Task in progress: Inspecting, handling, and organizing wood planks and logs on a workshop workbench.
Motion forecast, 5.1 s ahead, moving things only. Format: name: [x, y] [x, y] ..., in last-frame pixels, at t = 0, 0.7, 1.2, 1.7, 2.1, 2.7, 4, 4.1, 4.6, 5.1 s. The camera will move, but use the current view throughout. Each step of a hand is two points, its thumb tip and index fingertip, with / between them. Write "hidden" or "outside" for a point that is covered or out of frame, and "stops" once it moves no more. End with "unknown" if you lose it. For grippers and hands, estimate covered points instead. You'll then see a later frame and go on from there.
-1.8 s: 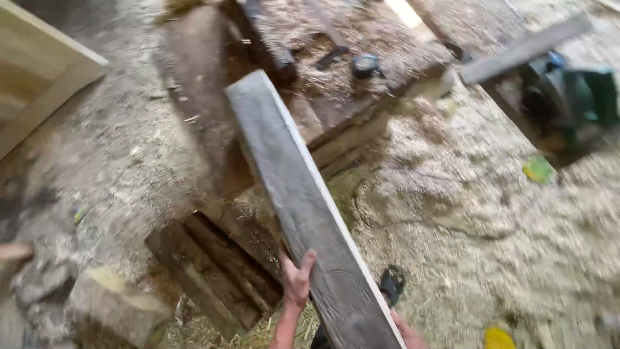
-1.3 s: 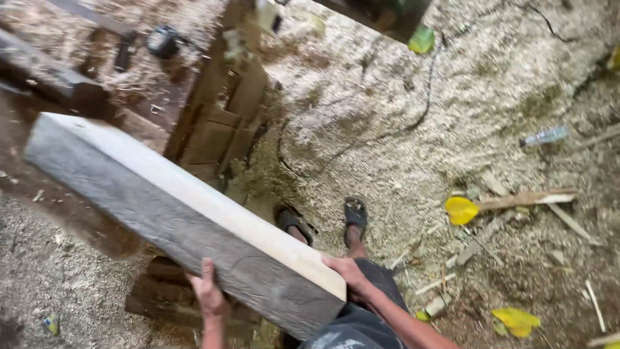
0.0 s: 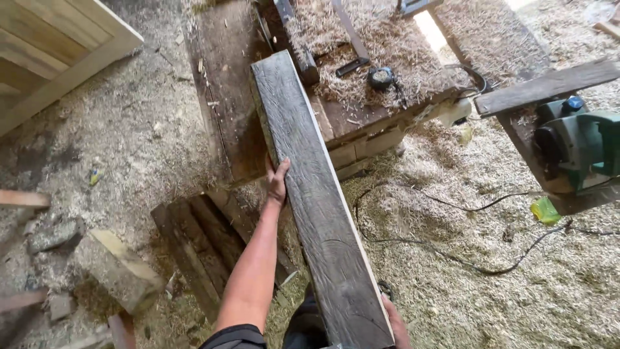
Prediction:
thick weathered gray wooden plank: [318, 202] [316, 186] [317, 187] [311, 177] [309, 161] [306, 145] [296, 132] [294, 127] [299, 124] [296, 115]
left hand: [286, 159]/[267, 153] [284, 147]/[268, 146] [283, 145]/[269, 137] [284, 137]/[269, 126] [281, 122]/[263, 125] [280, 112]/[264, 116] [284, 110]/[259, 115] [282, 107]/[258, 113] [285, 99]/[260, 107] [283, 91]/[259, 100]
right hand: [385, 296]/[371, 294] [387, 279]/[371, 281] [394, 283]/[379, 277] [382, 280]/[377, 272] [379, 255]/[368, 254] [376, 242]/[365, 242] [356, 212]/[360, 203] [356, 210]/[361, 200] [354, 204]/[360, 195] [351, 199]/[359, 189]

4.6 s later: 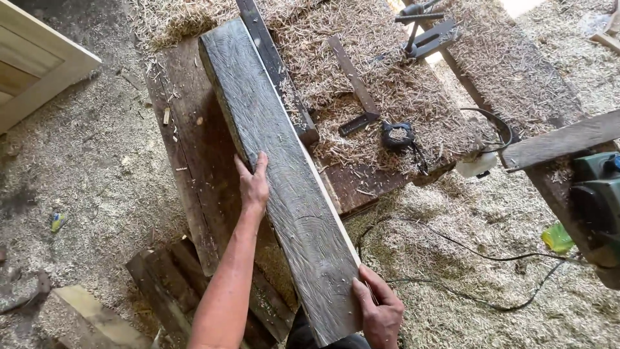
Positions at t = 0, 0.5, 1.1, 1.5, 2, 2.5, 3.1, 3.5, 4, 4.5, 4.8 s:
thick weathered gray wooden plank: [284, 182] [279, 171] [278, 156] [276, 149] [274, 137] [273, 132] [274, 131] [273, 124] [275, 127] [301, 198] [313, 220]
left hand: [263, 152]/[233, 156] [259, 143]/[231, 148] [256, 132]/[227, 140] [253, 123]/[226, 131] [252, 111]/[225, 121] [251, 106]/[224, 115] [255, 104]/[227, 111] [247, 94]/[221, 107] [252, 98]/[225, 105] [278, 165]/[244, 163] [286, 188]/[251, 185]
right hand: [358, 283]/[364, 267] [354, 274]/[361, 258] [351, 264]/[357, 248] [348, 253]/[355, 237] [345, 240]/[351, 223] [341, 237]/[349, 219] [339, 232]/[346, 212] [345, 228]/[351, 212] [335, 221]/[350, 196] [380, 300]/[388, 278] [388, 322]/[396, 300]

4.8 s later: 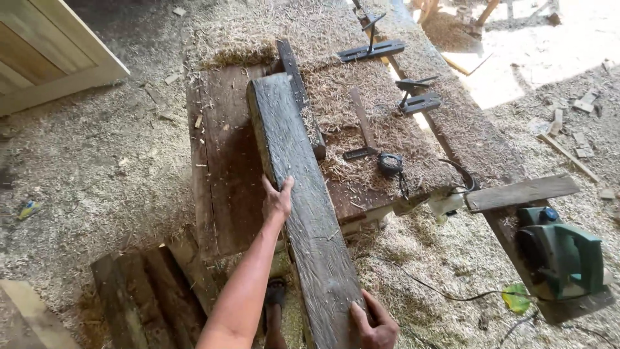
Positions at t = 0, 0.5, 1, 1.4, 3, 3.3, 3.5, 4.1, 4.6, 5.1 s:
thick weathered gray wooden plank: [306, 208] [297, 170] [290, 112] [291, 105] [334, 301] [335, 327] [332, 323] [292, 259] [267, 242] [247, 204]
left hand: [290, 177]/[259, 174] [291, 145]/[254, 144] [283, 97]/[249, 101] [284, 93]/[253, 97] [331, 286]/[289, 260] outside/[336, 339] outside/[321, 325] [261, 250]/[261, 246] [267, 229]/[231, 243] [246, 192]/[217, 201]
right hand: [355, 307]/[364, 291] [342, 264]/[349, 253] [328, 195]/[336, 187] [327, 185]/[335, 177] unknown

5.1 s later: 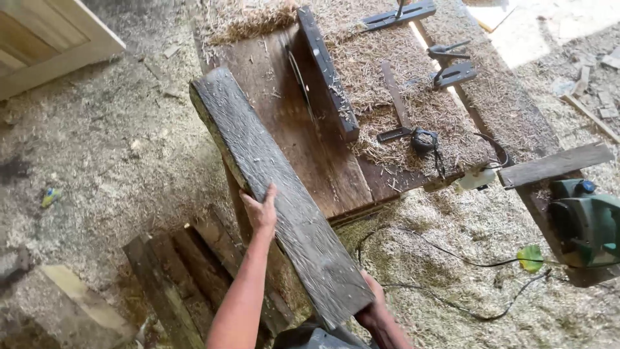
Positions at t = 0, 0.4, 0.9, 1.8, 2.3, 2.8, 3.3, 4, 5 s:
thick weathered gray wooden plank: [277, 197] [260, 155] [254, 155] [251, 160] [251, 160] [251, 160] [251, 160] [251, 160] [328, 216]
left hand: [272, 183]/[239, 192] [252, 144]/[225, 153] [249, 161]/[228, 165] [349, 146]/[328, 143] [345, 141]/[325, 137] [346, 139]/[325, 137] [344, 140]/[325, 136] [359, 164]/[349, 158] [335, 257]/[315, 241]
right hand: [364, 271]/[345, 273] [346, 239]/[342, 253] [418, 152]/[407, 161] [421, 82]/[418, 82] [428, 78]/[421, 83] [418, 67]/[424, 69] [423, 89]/[409, 74] [409, 152]/[407, 143] unknown

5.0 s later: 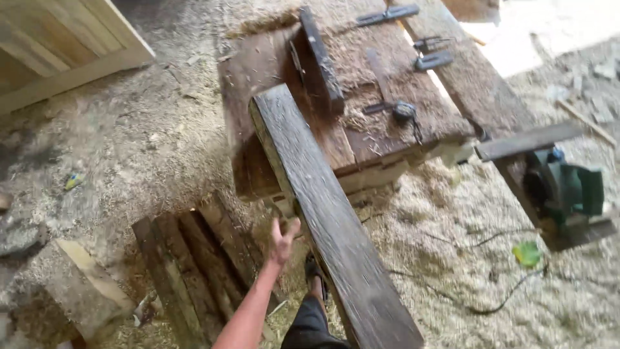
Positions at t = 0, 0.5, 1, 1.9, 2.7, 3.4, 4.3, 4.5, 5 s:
thick weathered gray wooden plank: [300, 190] [331, 216] [336, 192] [327, 142] [324, 112] [314, 105] [324, 69] stops
left hand: [297, 220]/[287, 214] [313, 161]/[285, 151] [311, 129]/[283, 125] [301, 77]/[276, 80] [300, 53]/[278, 58] [295, 51]/[272, 53] [333, 146]/[313, 136] [334, 140]/[313, 132] [331, 134]/[311, 128]

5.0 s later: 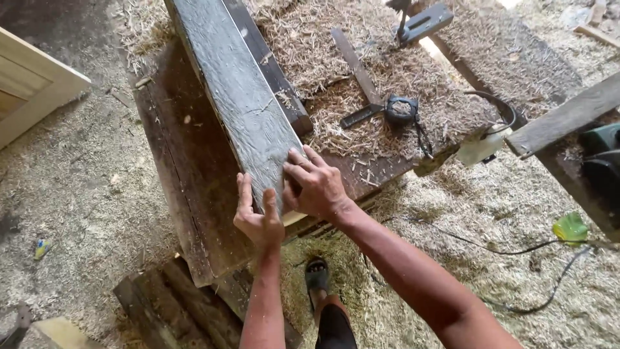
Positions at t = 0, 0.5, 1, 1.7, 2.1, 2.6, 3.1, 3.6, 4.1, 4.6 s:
thick weathered gray wooden plank: [237, 89] [231, 92] [230, 86] [238, 82] [239, 82] [237, 78] [230, 75] [234, 72] [232, 74] [237, 77]
left hand: [267, 190]/[246, 176] [264, 188]/[242, 173] [263, 180]/[243, 168] [265, 174]/[244, 161] [264, 170]/[243, 157] [260, 168]/[240, 154] [257, 165]/[242, 153] [259, 157]/[239, 144] [251, 156]/[238, 143] [256, 152]/[241, 140]
right hand: [291, 182]/[289, 163] [288, 179]/[286, 163] [288, 171]/[292, 154] [287, 164]/[290, 149] [285, 160]/[289, 145] [283, 159]/[288, 147] [280, 154]/[281, 133] [279, 145]/[283, 131] [277, 144]/[280, 133] [295, 130]/[283, 117]

